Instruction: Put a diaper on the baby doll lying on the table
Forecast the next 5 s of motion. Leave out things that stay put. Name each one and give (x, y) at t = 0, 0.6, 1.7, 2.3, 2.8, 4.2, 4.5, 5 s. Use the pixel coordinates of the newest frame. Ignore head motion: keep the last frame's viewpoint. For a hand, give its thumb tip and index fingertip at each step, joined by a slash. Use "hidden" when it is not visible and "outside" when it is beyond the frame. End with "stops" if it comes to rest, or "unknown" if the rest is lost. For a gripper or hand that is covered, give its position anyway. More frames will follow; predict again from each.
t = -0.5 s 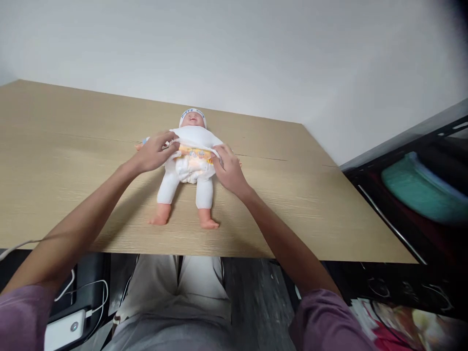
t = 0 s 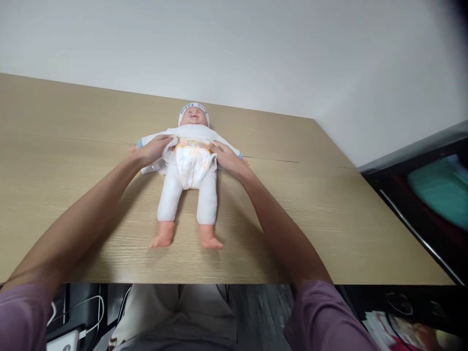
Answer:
white diaper with orange waistband: (194, 163) (192, 178) (195, 183) (195, 184) (191, 184) (185, 184) (187, 185) (189, 182)
left hand: (181, 139)/(175, 149) (177, 160)/(172, 152) (219, 186)/(215, 163) (219, 188)/(221, 164) (214, 186)/(216, 162) (158, 160)/(146, 172) (179, 148)/(177, 160) (177, 156)/(169, 161)
right hand: (206, 141)/(207, 153) (211, 161)/(216, 151) (224, 174)/(231, 186) (230, 169)/(235, 181) (211, 168)/(214, 173) (166, 171)/(168, 143) (176, 160)/(174, 132) (187, 157)/(178, 134)

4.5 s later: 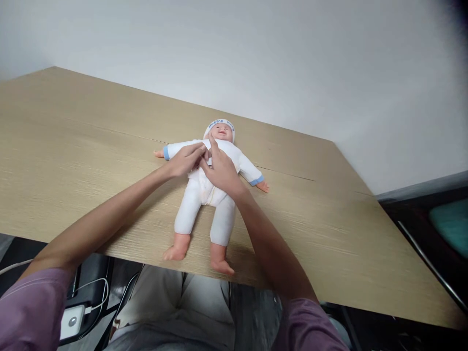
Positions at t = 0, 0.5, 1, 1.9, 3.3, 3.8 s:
white diaper with orange waistband: (209, 183) (211, 181) (215, 183) (218, 176) (216, 181) (216, 180)
baby doll in white outfit: (213, 175) (213, 175) (213, 175) (217, 165) stops
left hand: (210, 148)/(204, 159) (205, 155)/(195, 159) (208, 212)/(206, 214) (210, 193)/(203, 193) (211, 189)/(206, 189) (186, 185)/(185, 171)
right hand: (202, 159)/(204, 134) (213, 158)/(208, 136) (218, 219)/(213, 219) (213, 195)/(216, 195) (221, 192)/(222, 199) (249, 215)/(243, 199)

